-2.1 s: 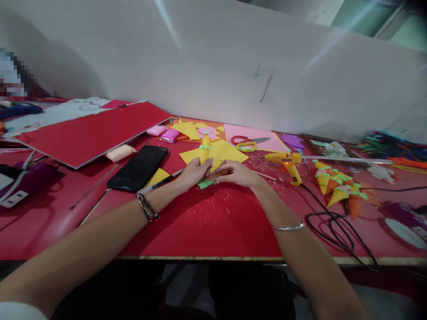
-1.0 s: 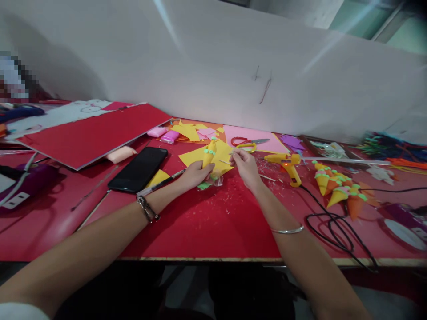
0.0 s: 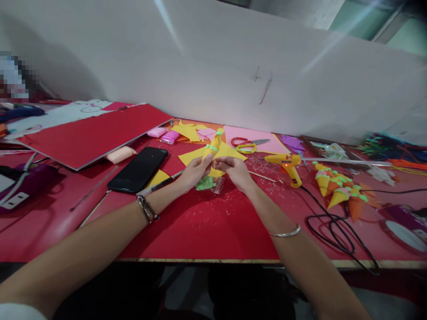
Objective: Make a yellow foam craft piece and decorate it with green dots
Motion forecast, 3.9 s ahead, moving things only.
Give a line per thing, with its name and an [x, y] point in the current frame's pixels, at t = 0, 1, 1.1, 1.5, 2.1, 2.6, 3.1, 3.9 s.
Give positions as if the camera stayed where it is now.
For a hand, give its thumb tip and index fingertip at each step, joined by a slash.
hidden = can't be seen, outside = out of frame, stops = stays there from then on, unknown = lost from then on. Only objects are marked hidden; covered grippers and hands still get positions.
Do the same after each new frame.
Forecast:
left hand: [212, 154]/[214, 168] [212, 154]/[210, 170] [212, 154]/[209, 170] [212, 155]/[209, 171] [215, 156]/[210, 173] [215, 157]/[211, 174] [218, 159]/[214, 173] [218, 164]/[214, 170]
right hand: [218, 162]/[215, 161] [226, 153]/[224, 156] [225, 154]/[225, 156] [226, 153]/[227, 152] [225, 153]/[223, 151] [223, 154]/[224, 151] [223, 154]/[227, 150] [221, 156]/[226, 147]

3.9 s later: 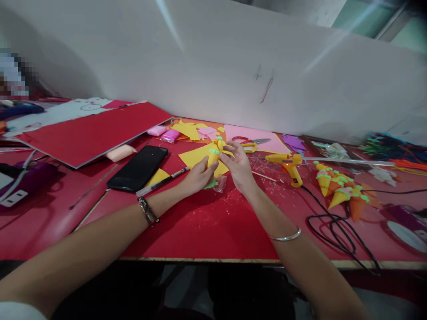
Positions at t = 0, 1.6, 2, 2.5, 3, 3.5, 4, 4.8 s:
yellow foam cone with green dots: [214, 155] [197, 142] [199, 142] [202, 143] [211, 146] [212, 146] stops
yellow hot glue gun: [288, 163] [288, 163] [286, 159] [256, 142] [252, 148] [250, 150] [248, 151] [252, 149]
left hand: [219, 162]/[215, 169] [205, 152]/[203, 159] [204, 152]/[200, 161] [208, 155]/[203, 163] [215, 159]/[208, 171] stops
right hand: [221, 155]/[227, 146] [278, 175]/[286, 183] [287, 167]/[288, 164] [244, 156]/[256, 149] [243, 160]/[253, 152] [244, 161]/[252, 153] [246, 162]/[251, 153] [251, 160]/[255, 154]

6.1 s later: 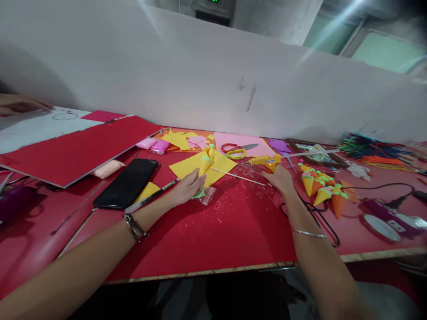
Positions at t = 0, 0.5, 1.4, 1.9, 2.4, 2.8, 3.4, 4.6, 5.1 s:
yellow foam cone with green dots: [206, 162] [205, 162] [219, 171] [219, 171] [218, 172] [217, 170] [216, 170] [219, 175] [220, 175]
left hand: [206, 175]/[200, 183] [206, 175]/[200, 185] [210, 187]/[208, 192] [211, 187]/[211, 193] [211, 187]/[209, 194] [210, 186]/[205, 192] [210, 185]/[204, 193] [212, 188]/[209, 195] [212, 187]/[213, 194]
right hand: [263, 172]/[272, 168] [268, 175]/[278, 172] [215, 184]/[228, 152] [220, 178]/[224, 154] [223, 174]/[223, 156] [235, 164]/[231, 161] [230, 169]/[228, 167] [224, 175]/[219, 165] [222, 182]/[224, 157]

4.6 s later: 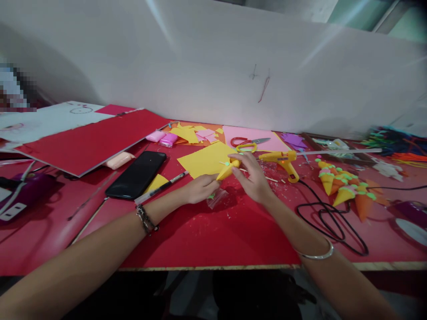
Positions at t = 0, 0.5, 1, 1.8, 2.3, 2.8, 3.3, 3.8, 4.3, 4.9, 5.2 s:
yellow foam cone with green dots: [228, 169] [230, 169] [231, 171] [207, 152] [202, 152] [203, 152] [204, 152] [204, 152] [206, 154] [217, 157] [218, 157]
plastic bag of green clay: [216, 197] [216, 197] [216, 197] [216, 197] [212, 185] [212, 186] [212, 186] [212, 186] [211, 186] [216, 187] [219, 184]
left hand: [221, 181]/[218, 189] [221, 181]/[222, 189] [223, 182]/[225, 184] [210, 162]/[206, 172] [207, 160]/[204, 169] [207, 160]/[205, 169] [207, 160]/[205, 170] [207, 160]/[205, 170] [209, 161]/[207, 170] [219, 168]/[215, 183] [220, 169]/[215, 184]
right hand: [234, 168]/[229, 157] [232, 175]/[235, 149] [229, 178]/[227, 161] [231, 189]/[228, 197] [231, 176]/[228, 181] [229, 182]/[230, 186] [233, 175]/[228, 182] [230, 178]/[230, 185] [223, 185]/[217, 183] [225, 187]/[221, 188] [230, 172]/[228, 175]

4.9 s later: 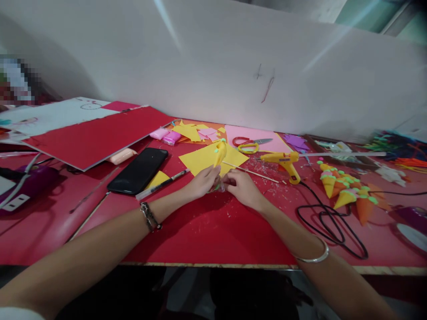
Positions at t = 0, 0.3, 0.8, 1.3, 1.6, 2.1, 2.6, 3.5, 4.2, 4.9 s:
yellow foam cone with green dots: [220, 156] [220, 155] [221, 155] [221, 155] [222, 156] [222, 156] [222, 156] [227, 164] [223, 168] [226, 173]
left hand: [221, 167]/[216, 182] [222, 167]/[216, 183] [222, 167]/[217, 183] [222, 167]/[216, 182] [222, 167]/[216, 182] [222, 168]/[216, 183] [223, 167]/[217, 183] [229, 176]/[224, 182] [235, 180]/[230, 178] [236, 180]/[232, 176]
right hand: [226, 186]/[222, 187] [231, 172]/[229, 174] [241, 163]/[238, 165] [240, 162]/[236, 169] [236, 167]/[233, 164] [240, 162]/[236, 165] [244, 159]/[239, 163] [232, 169]/[230, 166] [230, 173]/[228, 170] [233, 170]/[232, 167]

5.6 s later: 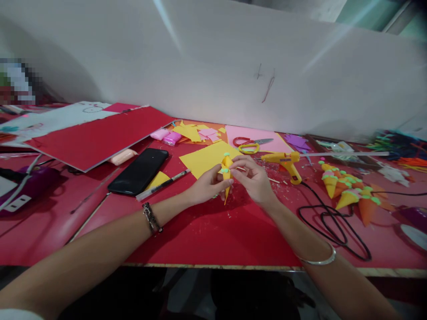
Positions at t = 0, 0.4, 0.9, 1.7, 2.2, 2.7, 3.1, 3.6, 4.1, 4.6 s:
yellow foam cone with green dots: [226, 173] [226, 173] [226, 174] [216, 165] [218, 166] [222, 170] [223, 173] [218, 166] [213, 161] [208, 159]
small piece of green clay: hidden hidden hidden hidden hidden hidden hidden [237, 163] [223, 169] hidden
left hand: [237, 180]/[230, 178] [235, 180]/[231, 174] [234, 182]/[230, 175] [221, 167]/[219, 168] [223, 169]/[220, 170] [227, 174]/[222, 175] [229, 177]/[223, 179] [223, 172]/[222, 171] [227, 172]/[223, 161] [222, 166]/[219, 160]
right hand: [232, 171]/[231, 169] [232, 171]/[233, 159] [231, 172]/[232, 156] [234, 183]/[226, 186] [224, 192]/[220, 190] [226, 191]/[222, 193] [229, 180]/[228, 183] [241, 164]/[242, 162] [229, 174]/[228, 172] [235, 170]/[235, 169]

